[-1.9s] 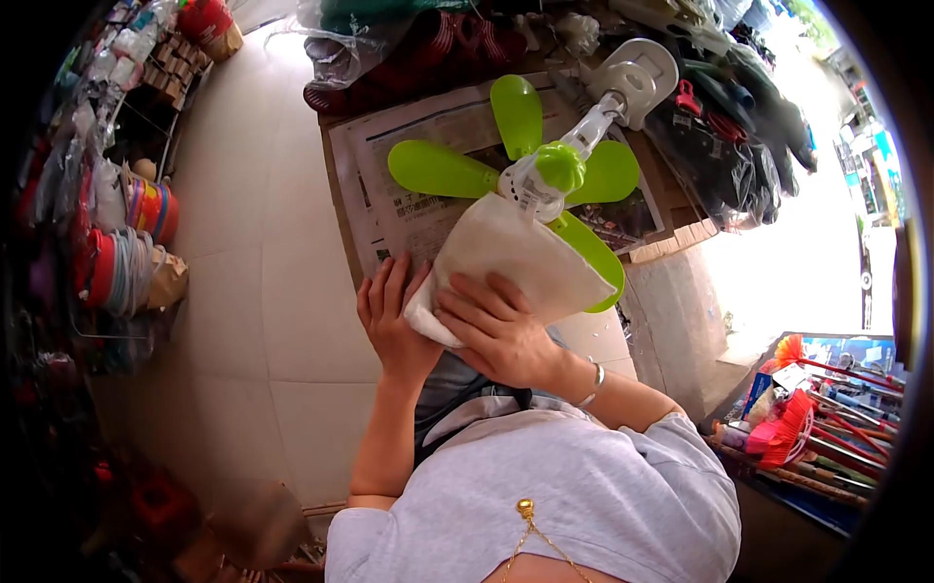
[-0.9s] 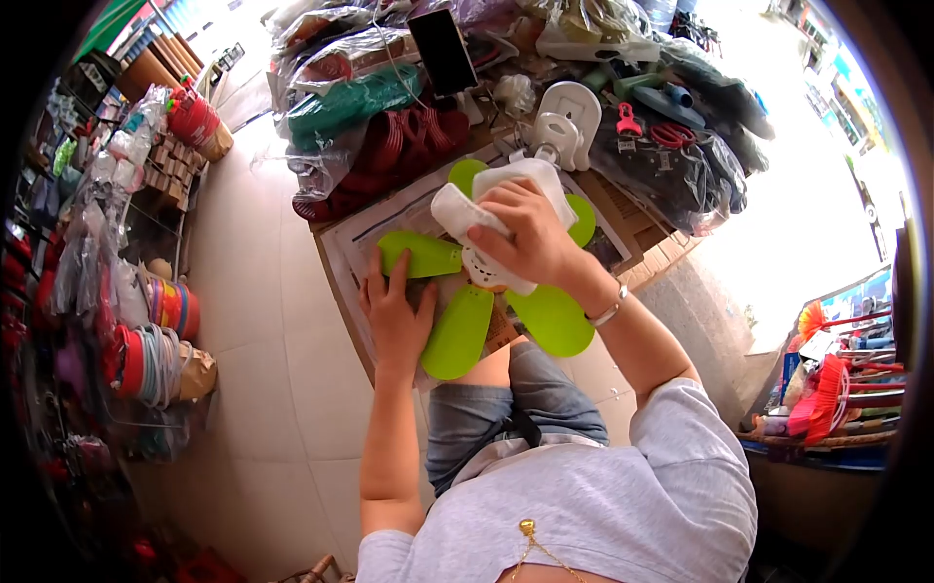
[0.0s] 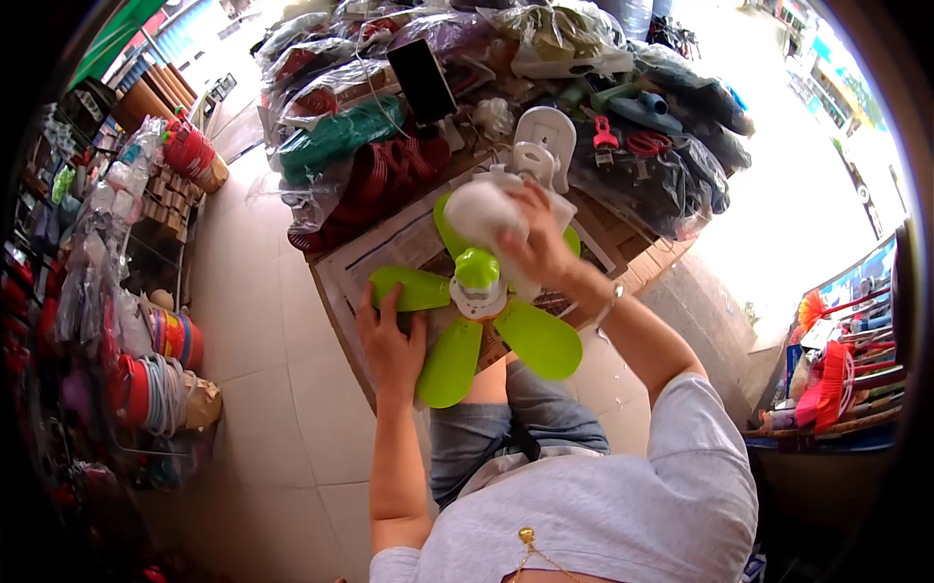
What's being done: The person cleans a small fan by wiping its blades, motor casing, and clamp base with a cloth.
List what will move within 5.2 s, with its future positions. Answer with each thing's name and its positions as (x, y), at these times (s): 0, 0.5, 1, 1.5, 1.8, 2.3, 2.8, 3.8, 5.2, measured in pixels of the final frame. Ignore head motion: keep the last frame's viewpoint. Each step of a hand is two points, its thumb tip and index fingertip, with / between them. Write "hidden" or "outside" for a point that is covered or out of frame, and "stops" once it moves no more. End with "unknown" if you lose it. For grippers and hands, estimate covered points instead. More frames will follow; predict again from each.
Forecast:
small clip fan with green blades: (479, 286) (479, 286) (479, 286) (479, 286) (479, 286) (507, 289) (478, 275) stops
white cloth: (499, 213) (501, 230) (515, 205) (546, 182) (625, 251) (569, 321) (573, 265) (500, 344) (517, 358)
left hand: (416, 314)/(396, 287) (421, 315)/(396, 288) (423, 326)/(395, 302) (461, 407)/(450, 389) (447, 387)/(432, 359) (470, 311)/(464, 263) (437, 328)/(412, 290) (416, 347)/(399, 320) (418, 346)/(402, 319)
right hand: (493, 237)/(485, 218) (487, 277)/(478, 259) (514, 224)/(509, 201) (567, 179)/(557, 162) (641, 195)/(634, 185) (536, 343)/(553, 260) (483, 282)/(481, 229) (498, 405)/(478, 399) (514, 393)/(505, 388)

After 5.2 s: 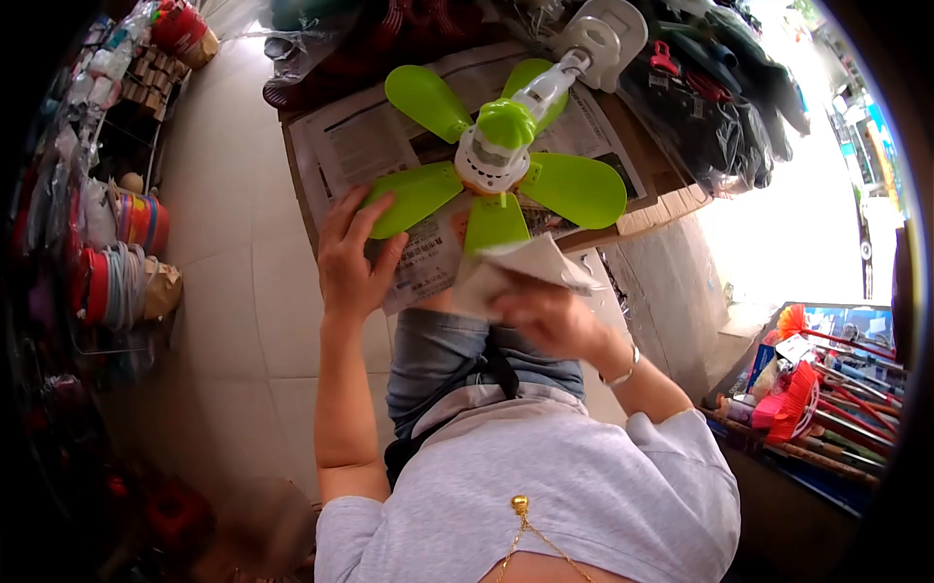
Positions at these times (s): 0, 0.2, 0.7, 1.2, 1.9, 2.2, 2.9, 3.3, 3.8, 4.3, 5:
white cloth: (522, 271) (541, 218) (511, 278) (466, 327) (382, 198) (404, 204) (377, 206) (403, 210) (531, 137) (525, 134) (549, 153)
left hand: (399, 233)/(385, 197) (398, 233)/(384, 196) (399, 232)/(385, 196) (433, 382)/(402, 326) (419, 221)/(403, 168) (450, 226)/(443, 167) (435, 218)/(422, 162) (381, 196)/(376, 176) (526, 130)/(481, 69) (541, 140)/(501, 94) (564, 129)/(563, 89)
right hand: (509, 313)/(502, 305) (523, 269)/(513, 261) (484, 342)/(474, 339) (461, 440)/(430, 405) (466, 311)/(465, 283) (466, 313)/(464, 288) (474, 308)/(477, 290) (486, 310)/(478, 289) (488, 303)/(480, 291) (488, 295)/(485, 290) (487, 296)/(488, 290)

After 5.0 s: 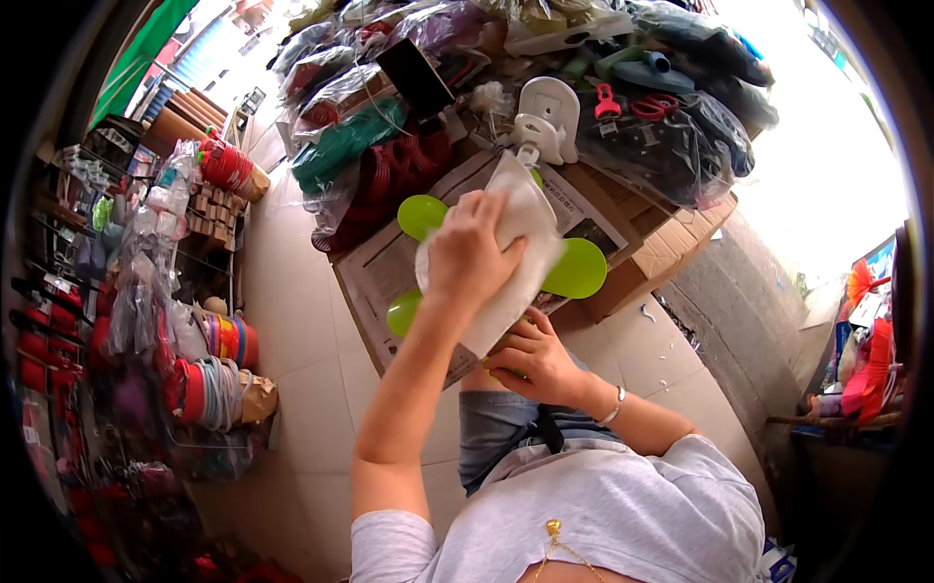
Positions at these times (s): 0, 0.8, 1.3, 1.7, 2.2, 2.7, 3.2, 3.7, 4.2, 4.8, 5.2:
small clip fan with green blades: (489, 257) (486, 255) (428, 284) (439, 349) (451, 376) (464, 400) (475, 422) (488, 435) (485, 405) (487, 396) (478, 288)
white cloth: (504, 251) (497, 249) (417, 244) (416, 313) (405, 331) (459, 370) (485, 377) (484, 371) (496, 356) (433, 337) (340, 272)
left hand: (509, 227)/(497, 196) (501, 252)/(476, 205) (388, 302)/(396, 263) (395, 367)/(413, 325) (414, 404)/(450, 363) (422, 357)/(452, 336) (423, 357)/(466, 322) (463, 360)/(498, 324) (510, 323)/(497, 295) (351, 297)/(438, 287) (270, 288)/(331, 250)
right hand: (495, 370)/(493, 365) (507, 377)/(499, 335) (532, 336)/(550, 274) (533, 218)/(528, 162) (535, 225)/(540, 164) (500, 216)/(493, 176) (470, 241)/(461, 193) (462, 279)/(440, 231) (466, 276)/(453, 240) (511, 243)/(498, 215) (517, 400)/(503, 376)

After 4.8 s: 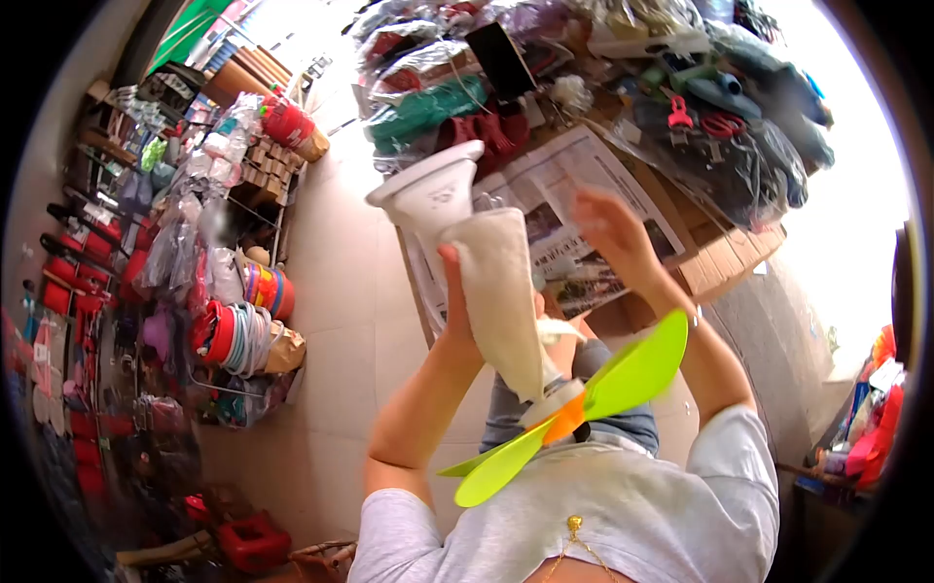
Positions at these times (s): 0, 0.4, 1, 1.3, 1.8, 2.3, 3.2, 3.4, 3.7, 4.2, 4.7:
small clip fan with green blades: (533, 372) (538, 265) (573, 229) (579, 232) (609, 244) (566, 237) (481, 191) (492, 180) (501, 198) (513, 216) (522, 207)
white cloth: (499, 299) (423, 219) (498, 256) (485, 367) (564, 258) (459, 293) (462, 306) (463, 282) (453, 297) (437, 320) (422, 342)
left hand: (425, 248)/(513, 251) (346, 224)/(419, 196) (443, 291)/(487, 261) (420, 365)/(443, 328) (567, 301)/(539, 234) (437, 337)/(426, 294) (483, 312)/(463, 280) (482, 318)/(455, 284) (507, 367)/(484, 332) (503, 368)/(482, 335) (514, 333)/(485, 301)
right hand: (582, 226)/(573, 198) (558, 382)/(549, 356) (594, 243)/(587, 188) (603, 238)/(584, 186) (635, 246)/(620, 209) (586, 220)/(563, 172) (454, 186)/(452, 143) (485, 175)/(478, 150) (485, 206)/(481, 177) (494, 233)/(490, 205) (506, 228)/(501, 204)

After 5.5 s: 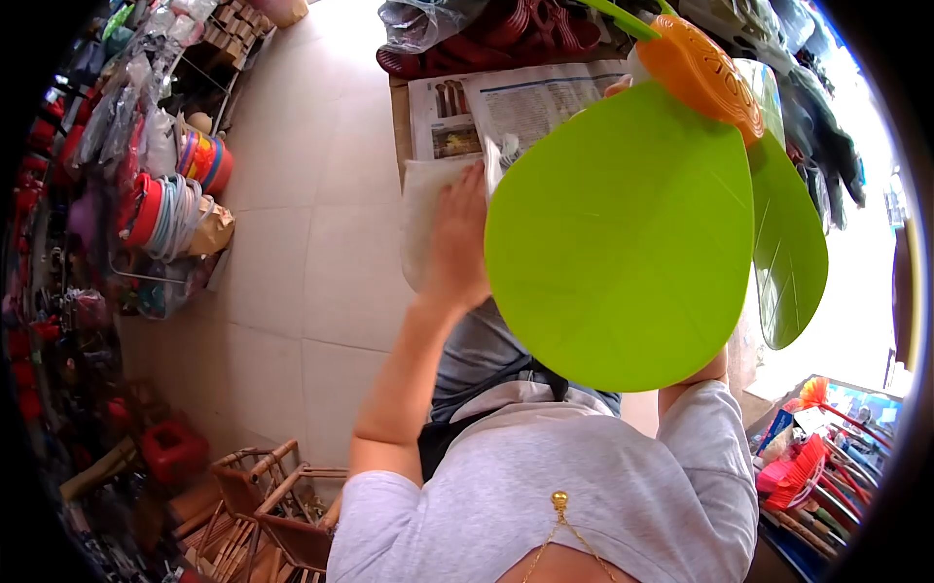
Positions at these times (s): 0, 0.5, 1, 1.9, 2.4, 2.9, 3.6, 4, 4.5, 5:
small clip fan with green blades: (657, 131) (664, 128) (656, 118) (640, 126) (619, 133) (631, 139) (623, 131) (614, 129) (623, 115) (440, 54)
white cloth: (435, 216) (440, 226) (469, 227) hidden hidden (578, 309) (575, 253) (623, 261) (671, 221) (715, 183)
left hand: (515, 229)/(483, 173) (524, 259)/(485, 195) (501, 200)/(494, 167) (523, 209)/(508, 180) (488, 218)/(467, 186) (492, 372)/(510, 294) (528, 213)/(501, 153) (515, 205)/(493, 152) (537, 195)/(516, 155) (503, 121)/(479, 146)
right hand: (622, 133)/(621, 108) (633, 118)/(619, 98) (649, 120)/(633, 90) (587, 211)/(589, 157) (577, 237)/(583, 190) (562, 308)/(579, 260) (523, 198)/(522, 173) (548, 241)/(548, 200) (564, 256)/(554, 216) (736, 193)/(739, 166)

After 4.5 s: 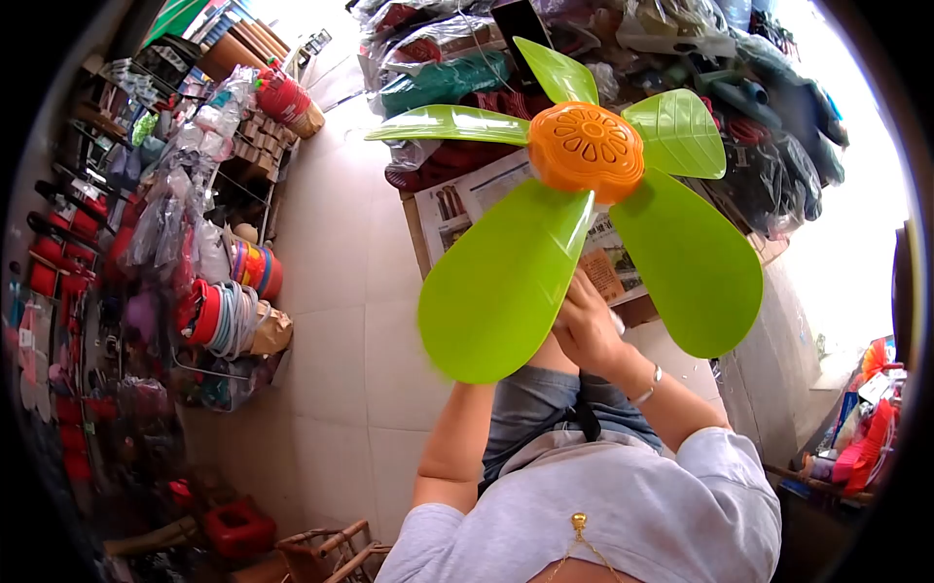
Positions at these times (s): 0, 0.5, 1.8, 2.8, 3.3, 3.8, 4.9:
small clip fan with green blades: (569, 182) (411, 187) (396, 253) (375, 284) (379, 258) (350, 259) (432, 173)
white cloth: (635, 258) (665, 208) (542, 281) (555, 255) (516, 259) (534, 282) (540, 279)
left hand: (515, 271)/(495, 243) (464, 226)/(457, 247) (463, 258)/(455, 268) (432, 264)/(424, 266) (453, 276)/(438, 279) (426, 267)/(421, 277) (474, 211)/(459, 225)
right hand: (553, 314)/(531, 284) (684, 210)/(684, 182) (514, 234)/(517, 213) (560, 250)/(545, 203) (508, 207)/(497, 192) (537, 329)/(519, 291) (529, 344)/(511, 328)

